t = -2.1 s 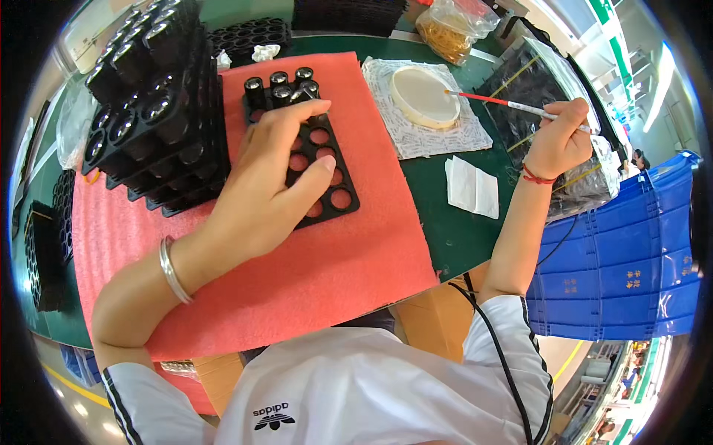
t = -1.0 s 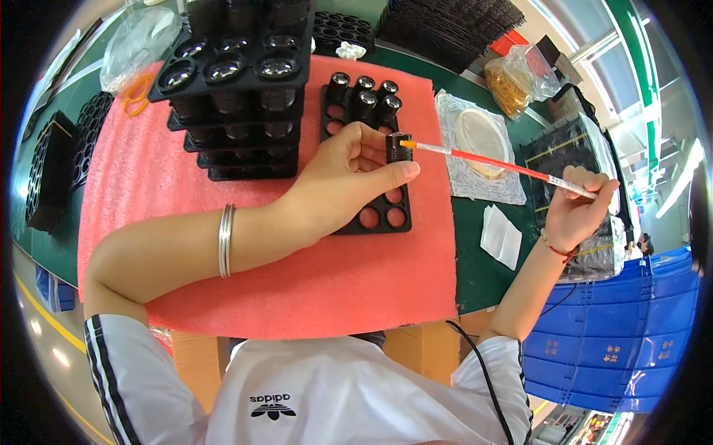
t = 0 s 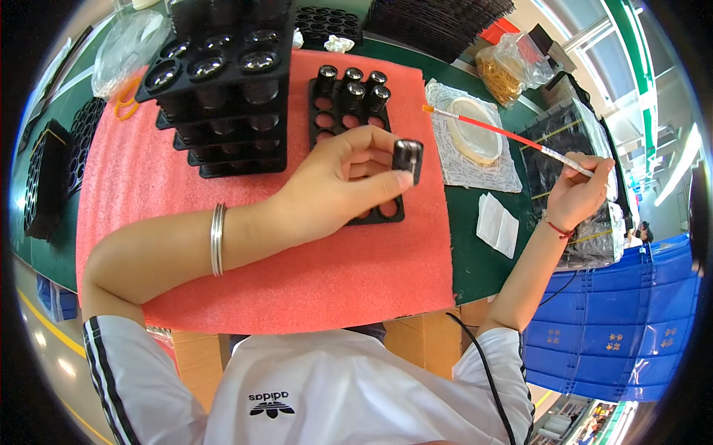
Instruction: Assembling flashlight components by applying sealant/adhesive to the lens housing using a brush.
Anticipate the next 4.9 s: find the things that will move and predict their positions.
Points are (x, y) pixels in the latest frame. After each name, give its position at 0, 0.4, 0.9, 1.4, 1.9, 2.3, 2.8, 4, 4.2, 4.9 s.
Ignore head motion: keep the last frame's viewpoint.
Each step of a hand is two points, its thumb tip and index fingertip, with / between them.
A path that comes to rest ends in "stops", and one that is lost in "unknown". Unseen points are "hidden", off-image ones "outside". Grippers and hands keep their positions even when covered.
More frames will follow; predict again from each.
black cylindrical lens housing: (407, 160) (454, 197) (306, 7) (287, 17) (264, 15) (264, 15) (272, 13) stops
left hand: (404, 182)/(404, 160) (410, 196)/(434, 157) (310, 19)/outside (304, 35)/(268, 4) (279, 32)/(245, 6) (272, 36)/(238, 12) (288, 32)/(248, 7) (282, 30)/(241, 16) (284, 33)/(244, 19) (284, 31)/(246, 15)
right hand: (611, 165)/(584, 164) (606, 160)/(579, 158) (607, 162)/(582, 161) (605, 162)/(580, 160) (602, 157)/(577, 158) (598, 154)/(573, 157) (596, 152)/(572, 157) (591, 147)/(565, 154) stops

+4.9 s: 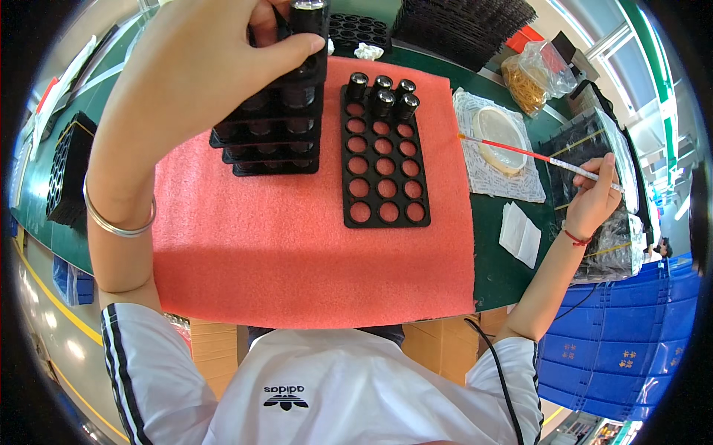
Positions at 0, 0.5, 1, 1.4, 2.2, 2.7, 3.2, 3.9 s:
red-handled brush: (539, 156) (540, 156) (560, 157) (571, 167) (567, 161) (565, 171) (548, 147) (527, 148)
black cylindrical lens housing: (308, 19) (297, 17) (292, 18) (301, 30) stops
black cylindrical lens housing: (383, 102) (383, 102) (383, 102) (383, 102) (383, 102) (396, 104) (411, 141) (404, 135)
left hand: (321, 41)/(285, 24) (312, 37)/(281, 16) (271, 40)/(258, 4) (389, 207)/(408, 149) (401, 164)/(386, 106) (412, 148)/(395, 100) (414, 144)/(411, 128) (420, 150)/(415, 137)
right hand: (611, 156)/(587, 165) (617, 161)/(591, 167) (634, 180)/(603, 173) (627, 178)/(596, 177) (642, 192)/(605, 181) (634, 181)/(602, 180) (634, 174)/(612, 178) (620, 168)/(596, 172)

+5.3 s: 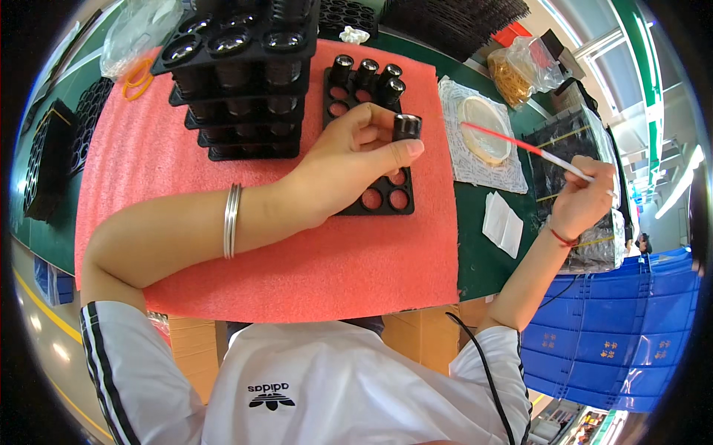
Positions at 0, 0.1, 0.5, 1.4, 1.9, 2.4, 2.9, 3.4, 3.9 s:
red-handled brush: (524, 145) (526, 146) (540, 137) (538, 137) (539, 137) (543, 139) (544, 139) (543, 142) (552, 146)
black cylindrical lens housing: (407, 130) (412, 136) (457, 220) outside outside outside stops
black cylindrical lens housing: (392, 91) (392, 91) (392, 91) (392, 91) (392, 91) (392, 91) (392, 91) (392, 91) (384, 112)
left hand: (416, 148)/(402, 139) (421, 153)/(408, 143) (443, 234)/(458, 190) (160, 55)/outside (230, 17)/outside (232, 11)/outside (394, 195)/(404, 163) (387, 194)/(388, 139) (388, 181)/(388, 122)

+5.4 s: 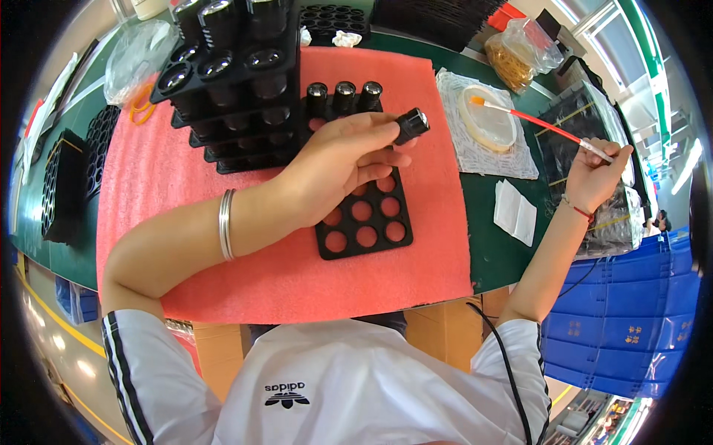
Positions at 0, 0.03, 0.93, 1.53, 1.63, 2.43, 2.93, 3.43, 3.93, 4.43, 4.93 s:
red-handled brush: (548, 126) (548, 125) (537, 133) (522, 136) (520, 141) (533, 147) (532, 145) (528, 147) (515, 146) stops
black cylindrical lens housing: (410, 126) (412, 126) (405, 122) (408, 133) (405, 135) (404, 133) (400, 138) (402, 140) (406, 144) (414, 164) (416, 172)
left hand: (392, 126)/(406, 124) (393, 127)/(406, 123) (394, 127)/(408, 128) (411, 141)/(412, 141) (410, 144)/(410, 143) (405, 141)/(415, 138) (414, 152)/(409, 144) (416, 154)/(409, 150) (418, 158)/(412, 150) (428, 185)/(421, 166) (426, 194)/(423, 174)
right hand: (628, 150)/(607, 157) (628, 148)/(607, 157) (622, 139)/(602, 151) (611, 130)/(591, 142) (603, 126)/(583, 138) (614, 130)/(597, 145) (614, 130)/(596, 145) (613, 130)/(595, 144) (604, 125)/(585, 138) (603, 126)/(585, 138) (597, 122)/(575, 133)

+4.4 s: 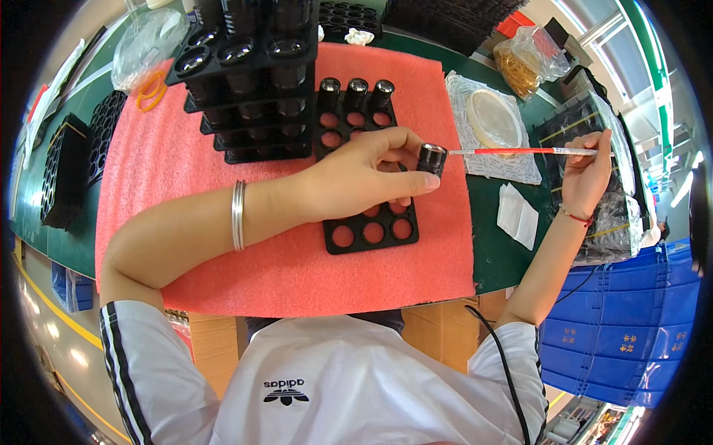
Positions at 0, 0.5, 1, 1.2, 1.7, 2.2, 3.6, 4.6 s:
black cylindrical lens housing: (431, 161) (434, 168) (435, 183) (434, 180) (435, 178) (435, 180) (435, 196) (435, 202)
left hand: (437, 184)/(430, 166) (435, 193)/(431, 173) (429, 208)/(432, 188) (431, 206)/(433, 186) (431, 199)/(435, 183) (429, 204)/(434, 184) (428, 219)/(433, 194) (423, 224)/(428, 198)
right hand: (607, 135)/(589, 146) (601, 131)/(580, 142) (604, 133)/(583, 143) (606, 134)/(586, 144) (607, 135)/(590, 145) (606, 133)/(590, 144) (602, 132)/(583, 145) (589, 125)/(572, 141)

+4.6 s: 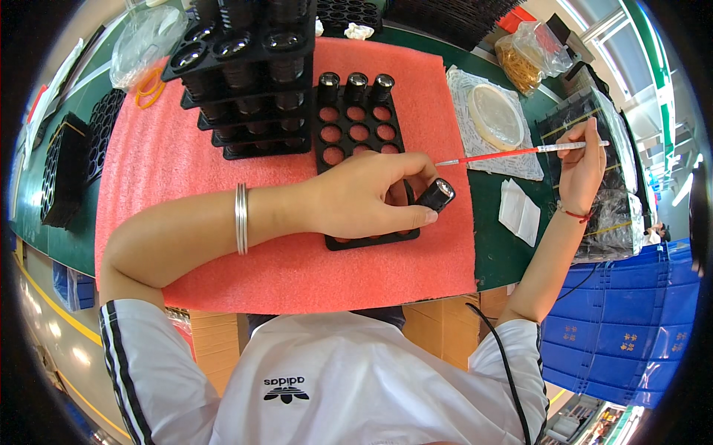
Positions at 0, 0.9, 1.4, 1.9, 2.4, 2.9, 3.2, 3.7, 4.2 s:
red-handled brush: (514, 152) (524, 152) (534, 148) (538, 133) (562, 138) (556, 127) (551, 140) (531, 144) (526, 140)
black cylindrical lens housing: (436, 197) (435, 199) (437, 179) (433, 182) (430, 179) (430, 165) (428, 151) stops
left hand: (424, 219)/(429, 193) (425, 221)/(428, 195) (427, 198)/(440, 179) (428, 207)/(431, 186) (431, 206)/(433, 181) (435, 179)/(434, 168) (431, 164)/(427, 156) stops
right hand: (592, 122)/(575, 137) (596, 124)/(581, 136) (602, 125)/(589, 140) (607, 130)/(589, 137) (618, 143)/(591, 144) (634, 160)/(607, 155) (632, 150)/(611, 159) (626, 143)/(602, 155) (616, 137)/(594, 147)

